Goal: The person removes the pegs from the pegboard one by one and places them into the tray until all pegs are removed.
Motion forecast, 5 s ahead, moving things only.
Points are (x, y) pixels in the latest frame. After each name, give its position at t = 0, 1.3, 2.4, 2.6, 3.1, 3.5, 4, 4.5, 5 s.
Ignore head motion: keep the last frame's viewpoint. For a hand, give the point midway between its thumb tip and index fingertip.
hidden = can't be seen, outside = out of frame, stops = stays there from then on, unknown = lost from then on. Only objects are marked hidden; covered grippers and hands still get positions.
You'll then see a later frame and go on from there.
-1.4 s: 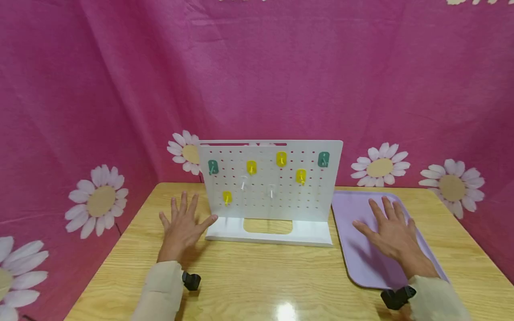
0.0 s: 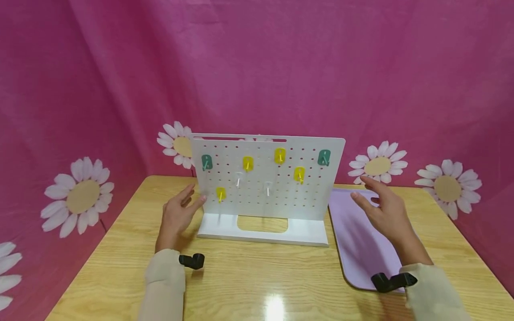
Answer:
green peg hook: (324, 158) (324, 158) (327, 155) (336, 156) (359, 168) (357, 180) (350, 188) (345, 193) (339, 195)
right hand: (355, 184) (330, 163) (329, 162) (338, 164) (360, 176) (359, 184) (352, 190) (346, 195) (343, 195)

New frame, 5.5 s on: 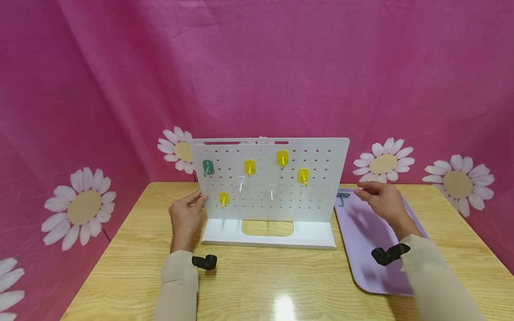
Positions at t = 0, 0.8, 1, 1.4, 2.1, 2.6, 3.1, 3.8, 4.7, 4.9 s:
yellow peg hook: (303, 176) (303, 176) (303, 176) (303, 176) (303, 176) (303, 175) (304, 170) (315, 172) (357, 181) (359, 181)
right hand: (355, 186) (347, 183) (341, 184) (327, 185) (306, 186) (307, 185) (305, 181) (316, 183) (357, 190) (360, 189)

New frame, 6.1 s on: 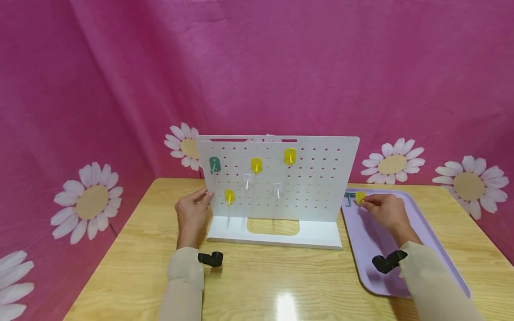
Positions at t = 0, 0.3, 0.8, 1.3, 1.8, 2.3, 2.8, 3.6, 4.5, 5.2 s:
yellow peg hook: (360, 198) (348, 205) stops
yellow peg hook: (290, 156) (290, 156) (290, 156) (290, 156) (290, 156) (290, 156) (290, 156) (288, 155) (295, 149) (338, 168)
right hand: (361, 200) (359, 199) (362, 188) (349, 179) (334, 172) (313, 168) (296, 163) (289, 164) (298, 160) (340, 179)

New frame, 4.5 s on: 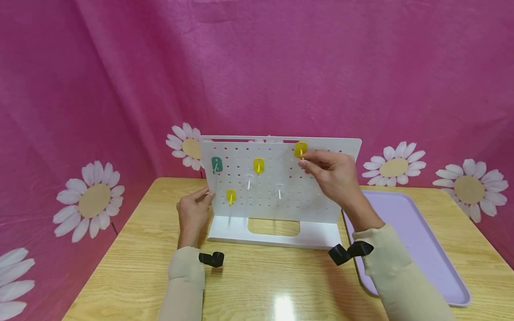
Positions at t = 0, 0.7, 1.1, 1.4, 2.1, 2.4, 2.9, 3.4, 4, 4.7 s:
yellow peg hook: (300, 150) (343, 169) (363, 180) (368, 183) (366, 194) (364, 199) (365, 212) stops
right hand: (303, 162) (344, 181) (363, 188) (368, 190) (365, 195) (364, 198) (365, 197) (366, 190) (343, 190) (307, 194)

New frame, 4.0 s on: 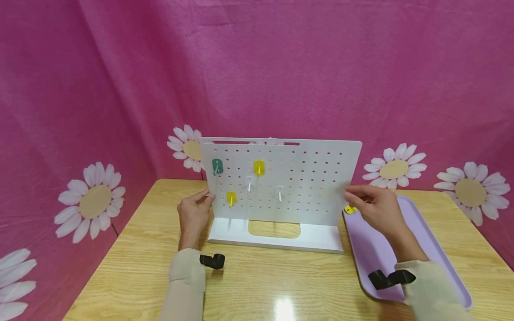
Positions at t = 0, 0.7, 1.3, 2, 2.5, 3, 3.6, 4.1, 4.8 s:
clear white peg hook: (279, 193) (279, 193) (279, 193) (281, 192) (280, 190) (281, 187) (294, 190) (323, 193) (352, 200)
right hand: (343, 192) (307, 196) (288, 199) (283, 200) (280, 200) (282, 197) (297, 200) (325, 204) (354, 209)

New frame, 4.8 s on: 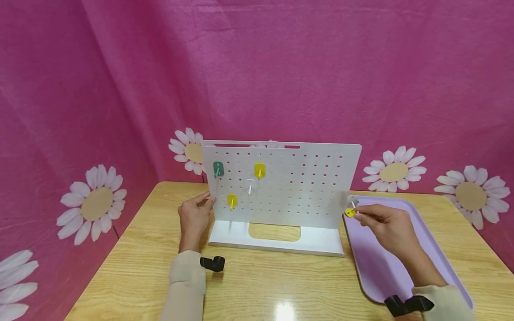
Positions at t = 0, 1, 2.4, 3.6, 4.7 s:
clear white peg hook: (353, 202) (364, 204) (352, 222) stops
right hand: (355, 212) (363, 208) (347, 193) (284, 183) (261, 179)

